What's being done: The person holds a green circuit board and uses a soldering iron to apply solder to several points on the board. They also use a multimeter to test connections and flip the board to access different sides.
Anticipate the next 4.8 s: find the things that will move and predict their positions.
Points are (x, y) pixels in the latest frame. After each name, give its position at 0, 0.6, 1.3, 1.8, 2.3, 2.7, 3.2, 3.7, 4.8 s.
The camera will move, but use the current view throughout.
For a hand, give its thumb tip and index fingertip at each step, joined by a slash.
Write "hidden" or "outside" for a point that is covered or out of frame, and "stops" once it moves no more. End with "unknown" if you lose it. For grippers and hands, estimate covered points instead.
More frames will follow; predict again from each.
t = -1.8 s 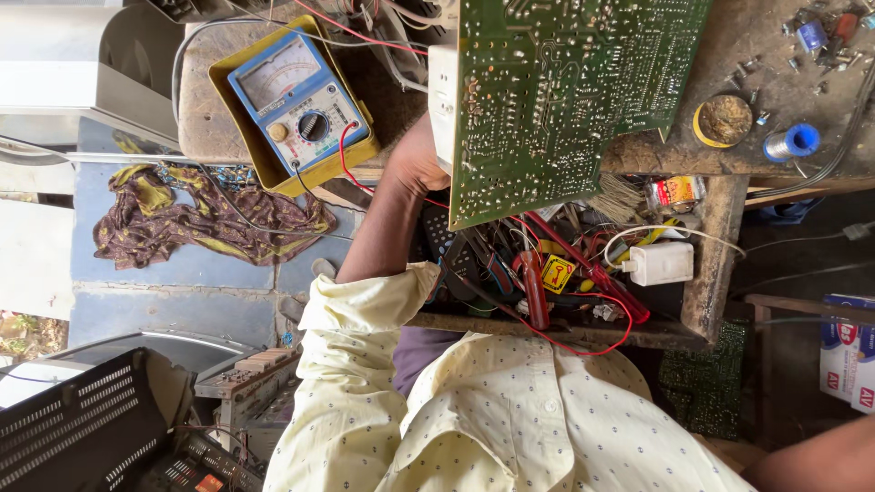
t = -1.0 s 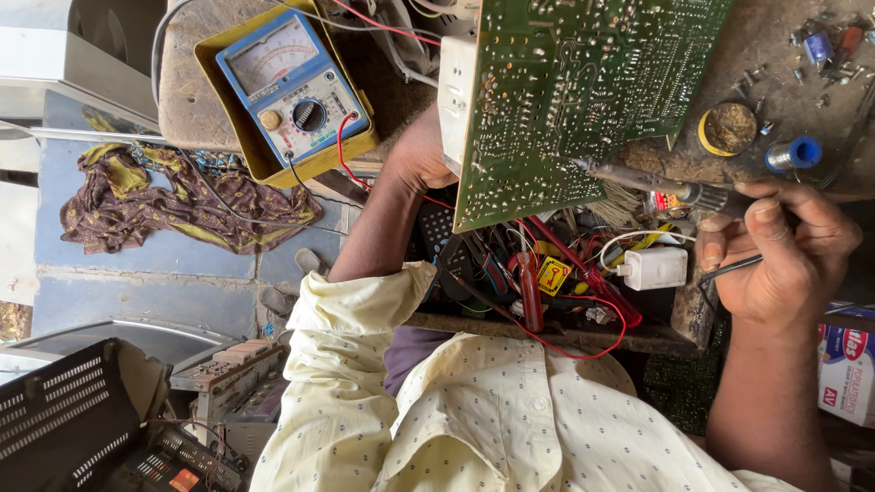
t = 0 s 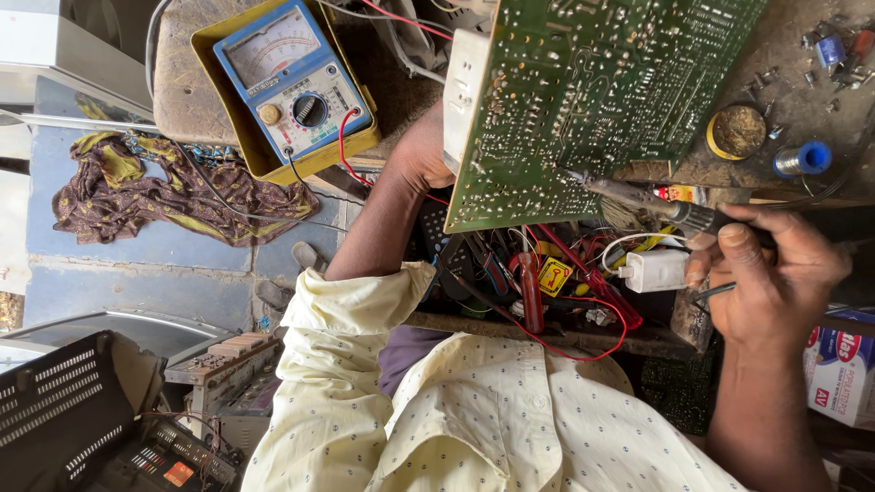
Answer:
green circuit board: (591, 98) (580, 104) (578, 102) (570, 115) (569, 119) (572, 132) (575, 131) (572, 128) (571, 122)
soldering iron: (693, 217) (664, 243) (651, 251) (645, 266) (644, 271) (650, 287) (654, 287) (649, 283) (644, 278)
left hand: (507, 129)/(519, 82) (502, 137)/(514, 99) (504, 142)/(513, 93) (496, 148)/(509, 113) (492, 150)/(506, 115) (494, 165)/(509, 133) (495, 167)/(512, 139) (492, 166)/(511, 139) (492, 149)/(513, 125)
right hand: (728, 229)/(721, 225) (685, 264)/(682, 253) (665, 274)/(671, 262) (661, 290)/(664, 280) (662, 292)/(664, 283) (667, 306)/(669, 299) (672, 304)/(674, 298) (663, 299)/(666, 292) (660, 297)/(666, 291)

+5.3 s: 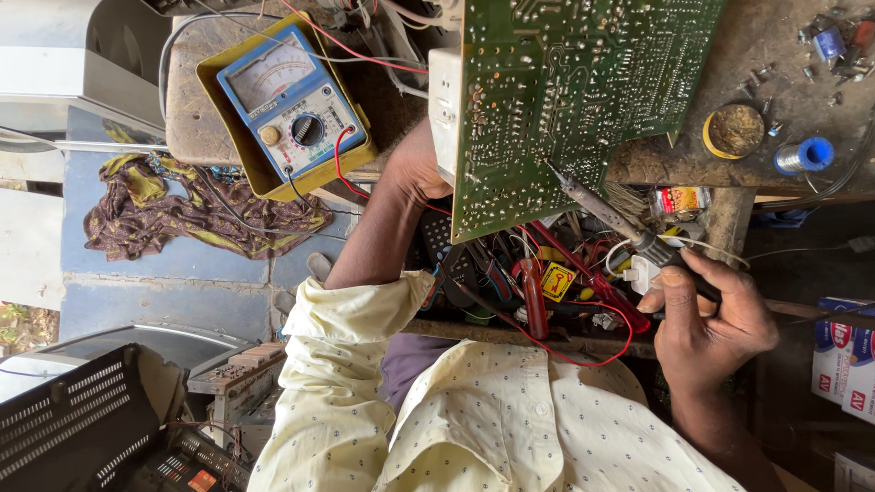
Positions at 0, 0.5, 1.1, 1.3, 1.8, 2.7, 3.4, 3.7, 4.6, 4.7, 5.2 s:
green circuit board: (570, 98) (569, 102) (574, 110) (576, 113) (578, 115) (571, 113) (570, 111) (570, 114) (578, 119) (574, 121) (558, 131)
soldering iron: (655, 249) (654, 264) (664, 274) (688, 278) (678, 268) (661, 240) (647, 258) (640, 267) (676, 253) (688, 241) (688, 184)
left hand: (495, 128)/(514, 107) (492, 137)/(509, 116) (492, 140)/(509, 121) (494, 141)/(511, 122) (494, 143)/(510, 125) (493, 149)/(510, 127) (495, 158)/(509, 129) (497, 159)/(509, 129) (498, 167)/(513, 132) (495, 168)/(510, 133) (482, 154)/(507, 131)
right hand: (674, 270)/(681, 264) (675, 287)/(687, 276) (692, 298)/(693, 289) (714, 305)/(712, 292) (708, 292)/(704, 280) (687, 256)/(685, 245) (671, 274)/(665, 258) (662, 286)/(659, 272) (700, 265)/(703, 255) (714, 253)/(716, 243) (729, 179)/(724, 172)

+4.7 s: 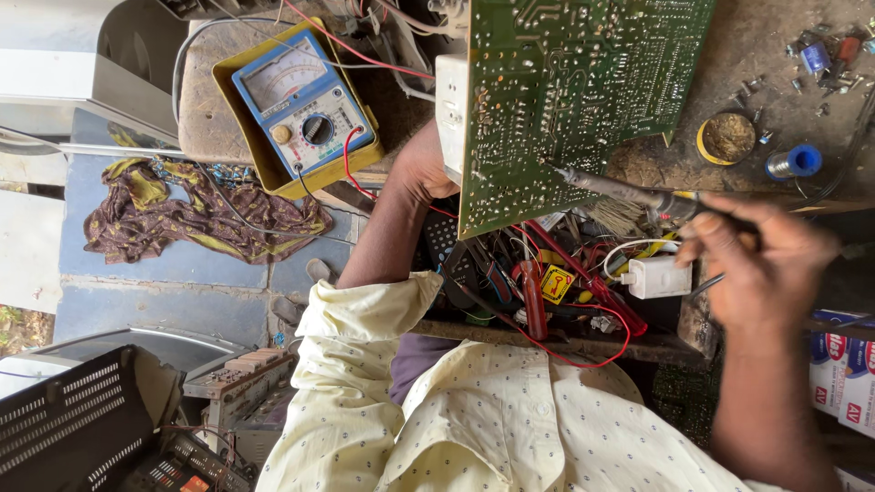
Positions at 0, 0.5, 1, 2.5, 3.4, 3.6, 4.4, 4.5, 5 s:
green circuit board: (573, 98) (557, 105) (554, 108) (569, 109) stops
soldering iron: (680, 208) (680, 154) (677, 156) (680, 210) (677, 216) (675, 218) (685, 232) (684, 232) (675, 258)
left hand: (498, 143)/(512, 112) (486, 128)/(510, 108) (486, 129)/(508, 112) (499, 146)/(515, 123) (501, 155)/(516, 120) (498, 147)/(514, 118) (499, 132)/(514, 107) (498, 127)/(513, 106) (496, 136)/(510, 115)
right hand: (704, 218)/(706, 208) (717, 147)/(713, 142) (709, 151)/(706, 145) (704, 218)/(704, 210) (708, 223)/(707, 216) (712, 230)/(708, 224) (716, 246)/(718, 241) (715, 246)/(720, 241) (687, 285)/(718, 266)

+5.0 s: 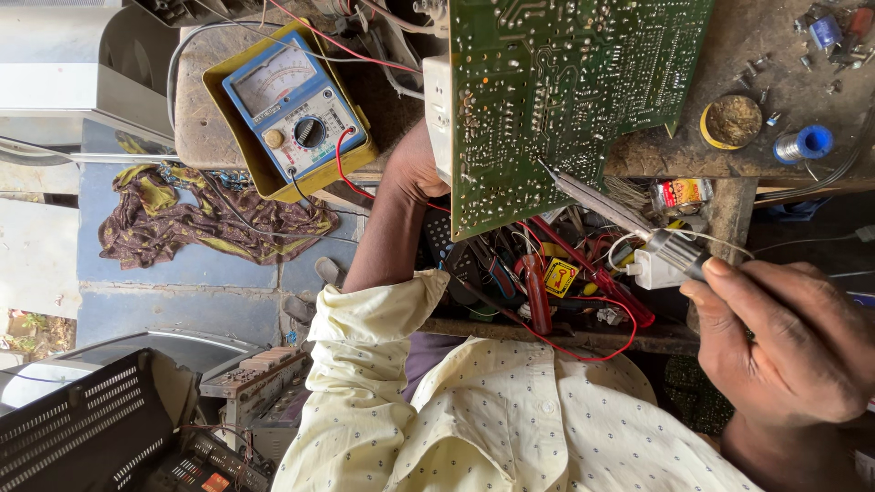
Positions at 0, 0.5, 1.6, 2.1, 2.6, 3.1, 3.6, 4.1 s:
soldering iron: (675, 251) (668, 251) (669, 256) (674, 244) (678, 238) (665, 240) (651, 255) (659, 255)
right hand: (688, 280)/(719, 259) (688, 288)/(707, 257) (685, 290)/(712, 260) (691, 273)/(718, 252) (705, 267)/(727, 255) (680, 270)/(705, 251) (660, 296)/(672, 269) (670, 294)/(684, 269)

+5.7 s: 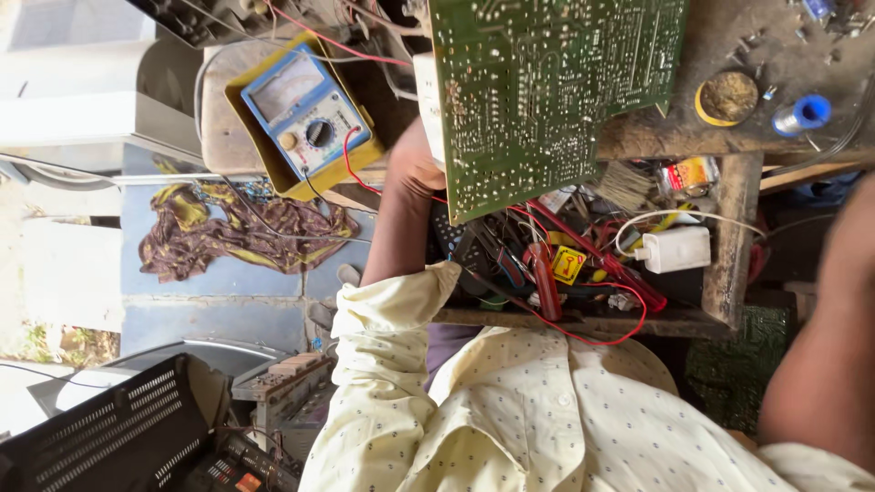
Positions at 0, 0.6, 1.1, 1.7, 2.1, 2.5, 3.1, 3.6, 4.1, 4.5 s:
green circuit board: (547, 85) (550, 105) (556, 117) (550, 117) (546, 131) (547, 104) (530, 103) (535, 85) stops
small capacitor: hidden hidden hidden hidden hidden (417, 248) (476, 227) (498, 214) (540, 215) (759, 89)
left hand: (479, 121)/(495, 100) (485, 138)/(500, 122) (476, 153)/(493, 139) (461, 151)/(481, 141) (428, 186)/(448, 172) (376, 230)/(419, 220) (390, 216)/(485, 188) (415, 199)/(512, 168) (445, 208)/(539, 169) (442, 289)/(478, 230)
right hand: (859, 120)/(854, 124) (549, 221)/(556, 197) (549, 232)/(563, 211) (545, 233)/(560, 212) (533, 227)/(547, 204) (546, 195)/(548, 178) (532, 178)/(536, 163) (558, 202)/(559, 182) (541, 215)/(547, 206) (754, 95)/(773, 86)

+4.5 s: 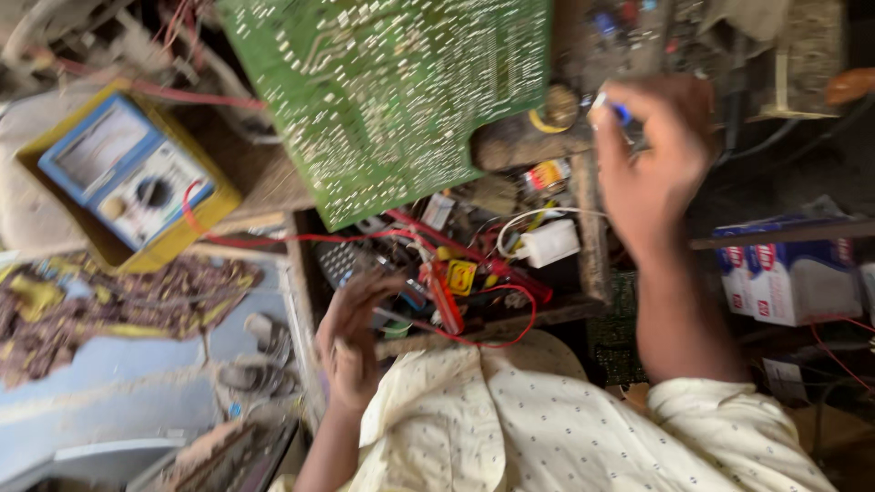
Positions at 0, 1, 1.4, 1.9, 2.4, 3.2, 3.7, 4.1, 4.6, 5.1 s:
long all-red screwdriver: hidden (427, 254) (427, 254) (423, 262) (439, 211) (441, 219) (450, 229) stops
multimeter probe with red lead: (411, 323) (411, 323) (411, 323) (411, 323) (411, 323) (411, 323) (411, 323) (387, 309) (572, 178) (557, 148)
white charger with cable: (550, 243) (550, 243) (550, 243) (550, 243) (550, 243) (502, 255) (483, 261) stops
left hand: (348, 349)/(377, 271) (367, 299)/(346, 276) (368, 294)/(350, 278) (372, 299)/(352, 286) (358, 287)/(341, 275) (292, 317)/(250, 300) (273, 336)/(248, 300) (288, 349)/(268, 306) (277, 348)/(276, 309) (284, 334)/(296, 293)

